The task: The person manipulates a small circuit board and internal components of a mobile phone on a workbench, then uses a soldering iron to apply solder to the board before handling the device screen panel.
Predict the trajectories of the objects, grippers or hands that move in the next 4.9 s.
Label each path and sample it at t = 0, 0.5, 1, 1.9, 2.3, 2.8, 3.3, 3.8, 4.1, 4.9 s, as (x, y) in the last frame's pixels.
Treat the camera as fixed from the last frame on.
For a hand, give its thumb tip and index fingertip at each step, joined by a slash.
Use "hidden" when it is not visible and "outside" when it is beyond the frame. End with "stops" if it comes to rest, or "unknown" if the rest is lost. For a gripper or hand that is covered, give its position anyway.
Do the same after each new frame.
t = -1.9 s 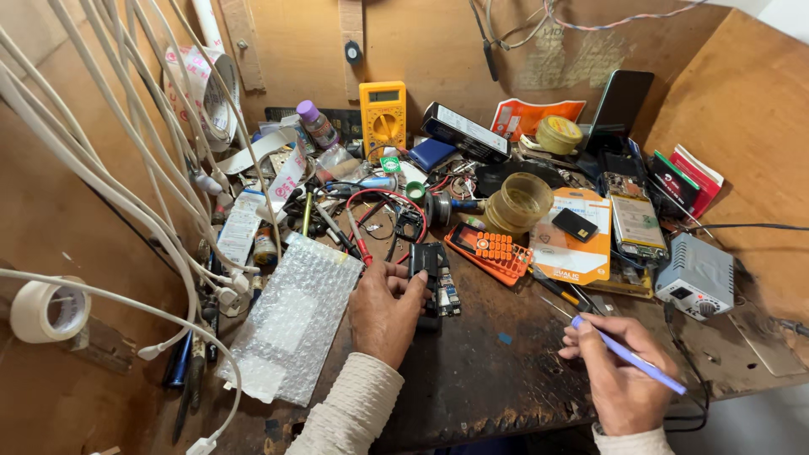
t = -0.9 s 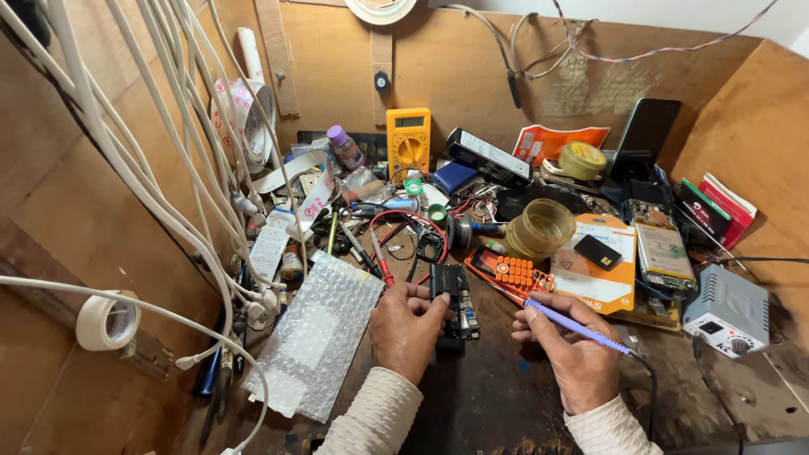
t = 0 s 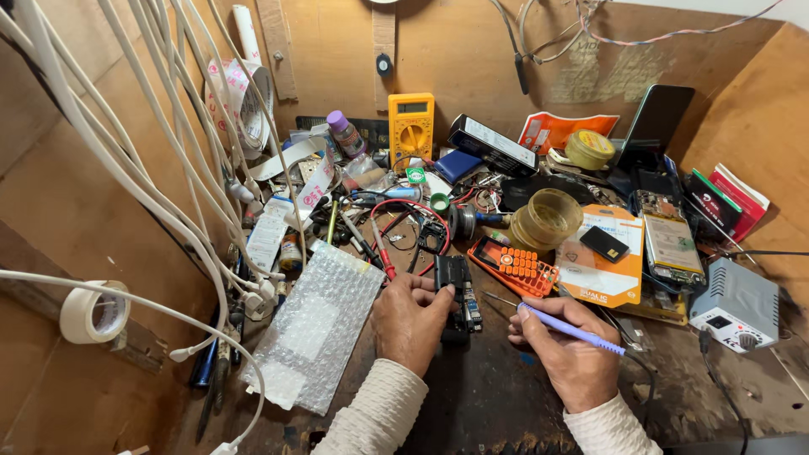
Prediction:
opened black phone with circuit board: (458, 294) (456, 294) (458, 293) (457, 295) (458, 295) (457, 294) (459, 294) (458, 288) (469, 290) (477, 296)
left hand: (448, 288)/(434, 292) (448, 289)/(434, 292) (448, 289)/(434, 293) (450, 289)/(435, 292) (450, 289)/(435, 292) (450, 289)/(434, 292) (451, 289)/(434, 292) (458, 307)/(427, 290) (478, 319)/(463, 300) (485, 344)/(463, 313)

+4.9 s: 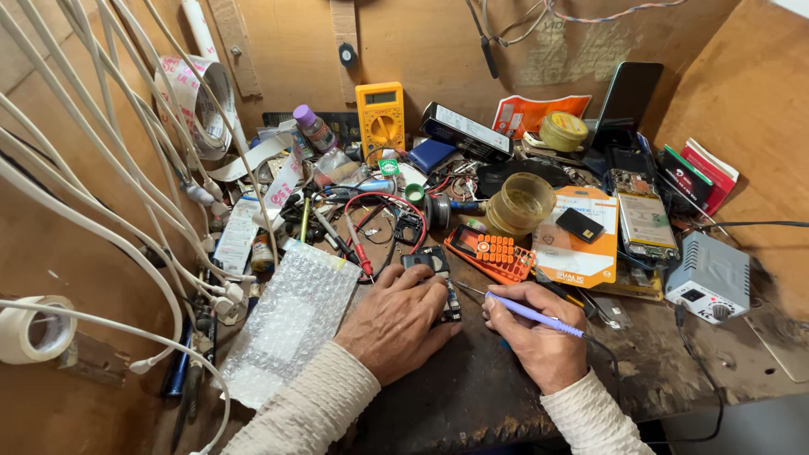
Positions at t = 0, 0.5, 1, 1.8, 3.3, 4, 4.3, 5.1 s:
left hand: (456, 332)/(433, 302) (447, 320)/(434, 302) (441, 314)/(435, 298) (437, 311)/(434, 294) (434, 309)/(434, 292) (438, 310)/(433, 297) (436, 311)/(432, 296) (434, 311)/(437, 283)

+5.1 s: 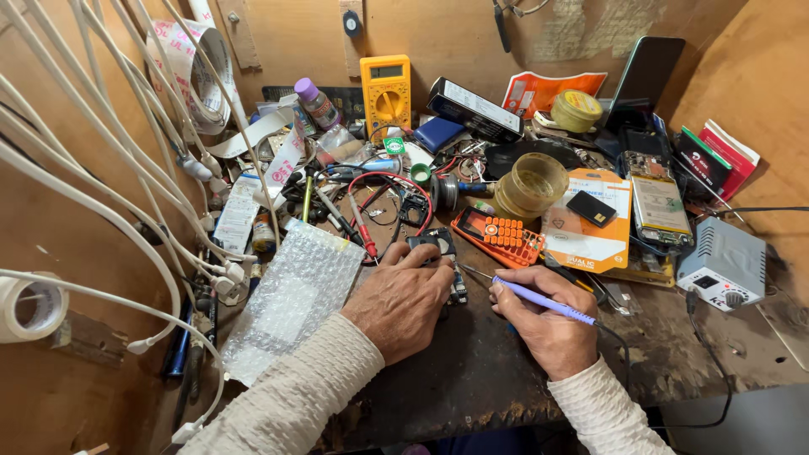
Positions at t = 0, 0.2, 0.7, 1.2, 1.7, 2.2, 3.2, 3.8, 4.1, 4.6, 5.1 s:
opened black phone with circuit board: (453, 263) (453, 264) (453, 264) (453, 264) (452, 265) (453, 264) (452, 264) (454, 266) (456, 268) (449, 274) (436, 273)
left hand: (441, 295)/(444, 266) (440, 295)/(444, 268) (439, 298)/(443, 268) (439, 296)/(443, 266) (441, 295)/(444, 269) (441, 296)/(443, 264) (440, 294)/(443, 266) (441, 296)/(446, 266) (441, 295)/(446, 269) (429, 278)/(429, 267) (416, 256)/(414, 242)
right hand: (498, 290)/(500, 275) (498, 290)/(500, 274) (500, 289)/(499, 275) (499, 290)/(499, 275) (499, 289)/(499, 274) (499, 289)/(499, 276) (498, 289)/(498, 275) (506, 286)/(504, 275) (507, 285)/(505, 274) (509, 284)/(508, 272) (504, 271)/(495, 247)

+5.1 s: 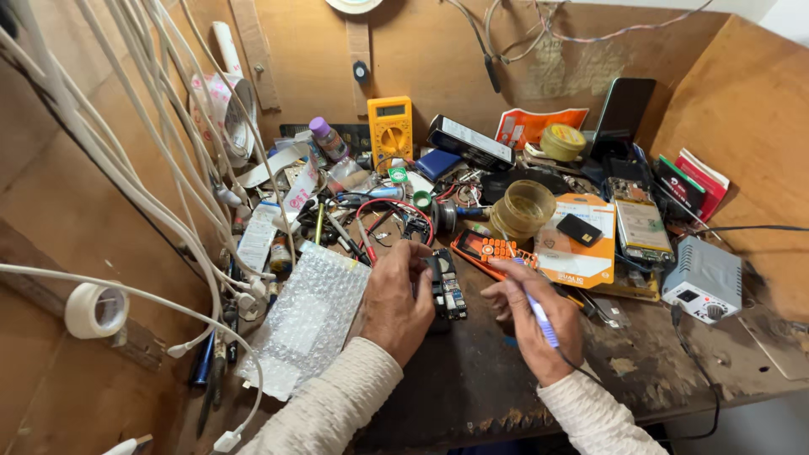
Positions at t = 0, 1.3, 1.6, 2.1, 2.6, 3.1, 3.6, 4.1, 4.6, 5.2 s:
purple-handled soldering iron: (537, 310) (479, 281) (482, 281) (486, 280) (485, 279) (500, 277) (500, 297) (493, 301) stops
left hand: (426, 270)/(424, 257) (421, 273)/(429, 258) (437, 275)/(444, 249) (444, 281)/(445, 265) (431, 304)/(445, 284) stops
right hand: (506, 283)/(497, 262) (455, 281)/(461, 264) (463, 281)/(465, 261) (462, 278)/(468, 260) (463, 278)/(468, 262) (474, 271)/(480, 256) (483, 285)/(479, 277) (482, 294)/(475, 280) stops

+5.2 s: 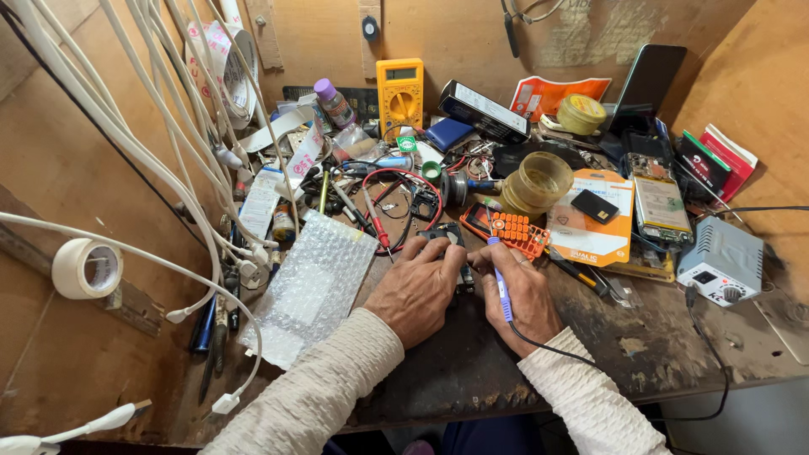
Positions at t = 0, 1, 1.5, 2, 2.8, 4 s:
purple-handled soldering iron: (501, 278) (548, 285) stops
right hand: (490, 275)/(481, 258) (515, 267)/(516, 257) (514, 266)/(518, 257) (516, 268)/(519, 260) (509, 275)/(512, 270) (506, 275)/(510, 270)

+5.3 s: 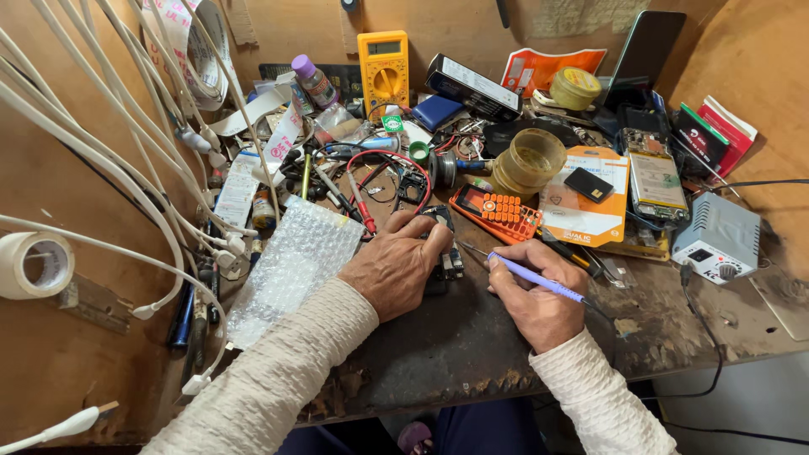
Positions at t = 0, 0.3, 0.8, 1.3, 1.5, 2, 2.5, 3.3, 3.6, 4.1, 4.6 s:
purple-handled soldering iron: (528, 274) (528, 275) (527, 275) (527, 276) (528, 275) (533, 274) (548, 270) outside outside (801, 290) (805, 271)
left hand: (423, 262)/(442, 242) (421, 263)/(441, 242) (421, 263)/(440, 241) (423, 263)/(443, 244) (424, 263)/(442, 243) (422, 264)/(441, 246) (434, 224)/(427, 147) (795, 287)/outside (767, 276)/outside (749, 284)/(792, 213) (770, 243)/(788, 146)
right hand: (492, 262)/(495, 255) (492, 262)/(496, 257) (493, 261)/(497, 255) (493, 261)/(498, 255) (494, 261)/(498, 255) (496, 259)/(501, 253) (514, 249)/(522, 241) outside outside (762, 266)/(733, 282) outside

